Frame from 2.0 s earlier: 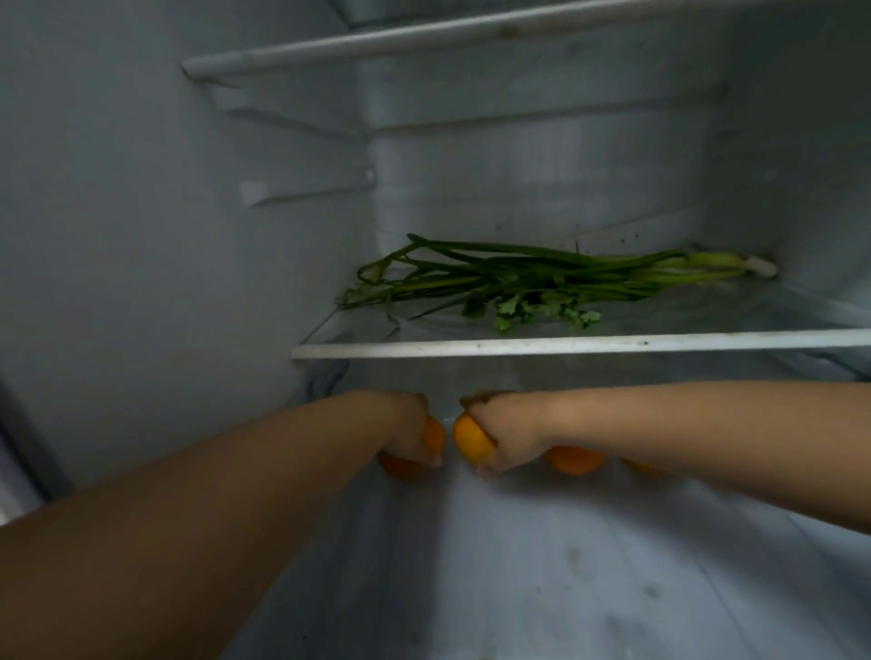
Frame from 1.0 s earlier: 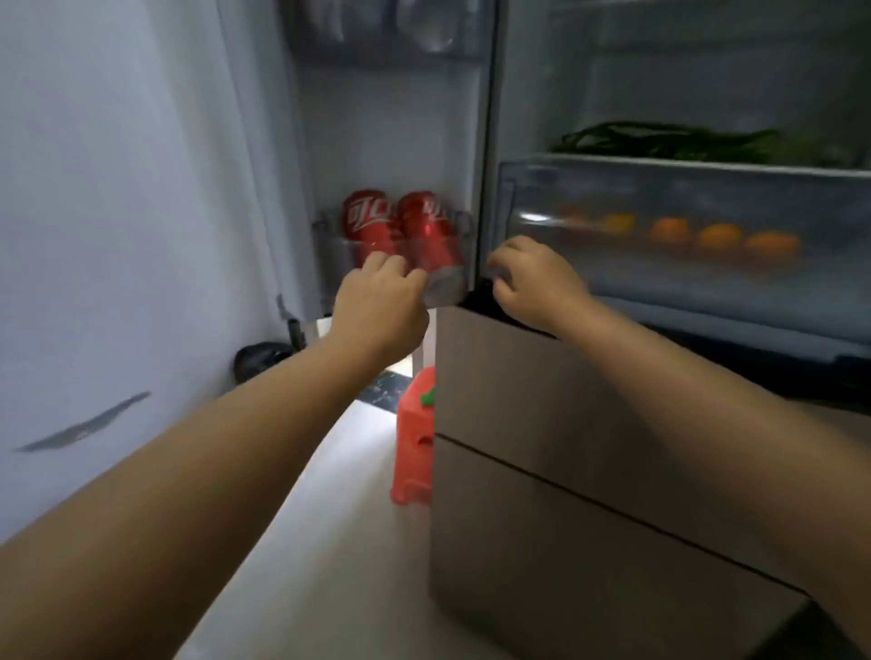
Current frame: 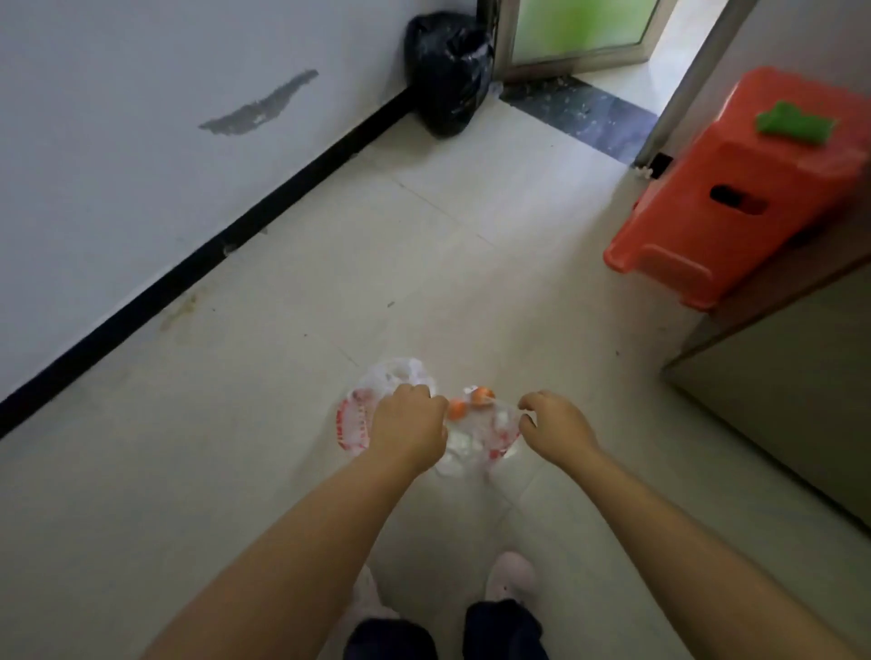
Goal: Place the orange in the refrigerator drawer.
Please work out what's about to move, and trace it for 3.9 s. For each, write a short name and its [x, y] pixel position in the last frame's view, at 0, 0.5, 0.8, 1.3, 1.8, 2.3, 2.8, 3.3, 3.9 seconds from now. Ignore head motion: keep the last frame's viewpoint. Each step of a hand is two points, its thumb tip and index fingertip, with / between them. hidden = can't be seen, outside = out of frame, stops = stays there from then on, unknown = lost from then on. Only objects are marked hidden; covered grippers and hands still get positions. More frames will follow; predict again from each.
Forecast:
small bright orange: [456, 408] [456, 408] [454, 404] [453, 409] [462, 413] [449, 419] [472, 414] [677, 369] hidden
large yellowish orange: [482, 397] [482, 397] [480, 403] [478, 405] [482, 398] [491, 428] [506, 423] [782, 431] hidden
small clear plastic bag with red print: [476, 435] [476, 435] [470, 440] [464, 456] [464, 456] [464, 456] [464, 456] [464, 456] hidden
left hand: [434, 409]/[433, 401] [445, 443]/[453, 442] [452, 422]/[457, 418] [443, 402]/[447, 404] [464, 422]/[465, 397] [448, 430]/[449, 410] [474, 428]/[477, 394] [690, 406]/[713, 334] unknown
right hand: [527, 417]/[521, 407] [480, 448]/[465, 441] [484, 418]/[479, 407] [480, 406]/[485, 409] [476, 410]/[479, 382] [483, 440]/[485, 414] [493, 430]/[503, 408] [742, 440]/[814, 395] unknown

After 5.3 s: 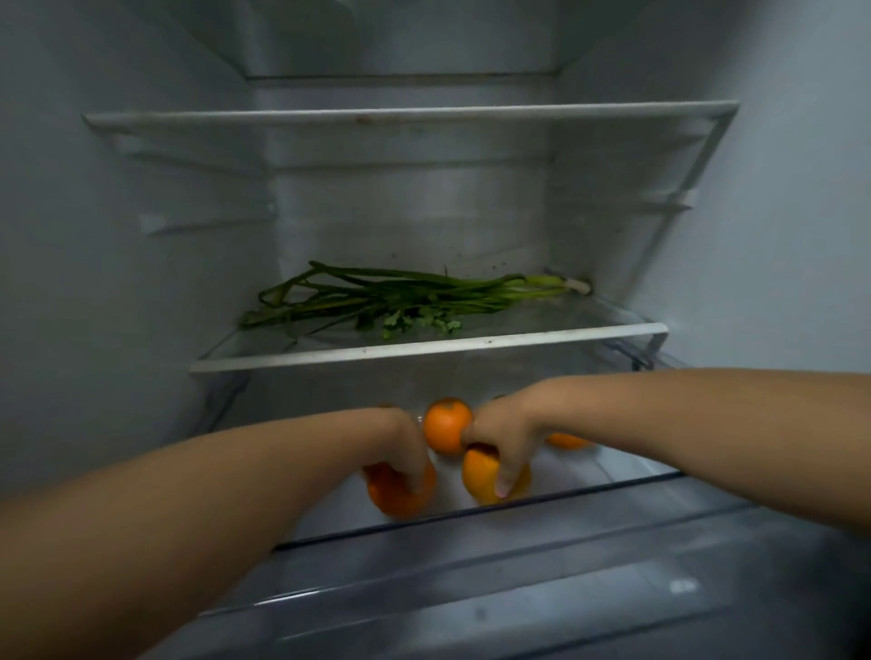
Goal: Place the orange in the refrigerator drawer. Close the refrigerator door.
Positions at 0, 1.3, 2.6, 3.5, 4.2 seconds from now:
small bright orange: [401, 484] [449, 525] hidden hidden hidden
large yellowish orange: [495, 474] [531, 499] hidden hidden hidden
clear refrigerator drawer: [476, 558] [512, 562] outside stops
left refrigerator door: outside outside outside outside [57, 395]
left hand: [421, 485]/[401, 472] [435, 494]/[395, 411] unknown
right hand: [496, 489]/[474, 448] [549, 444]/[569, 386] outside unknown

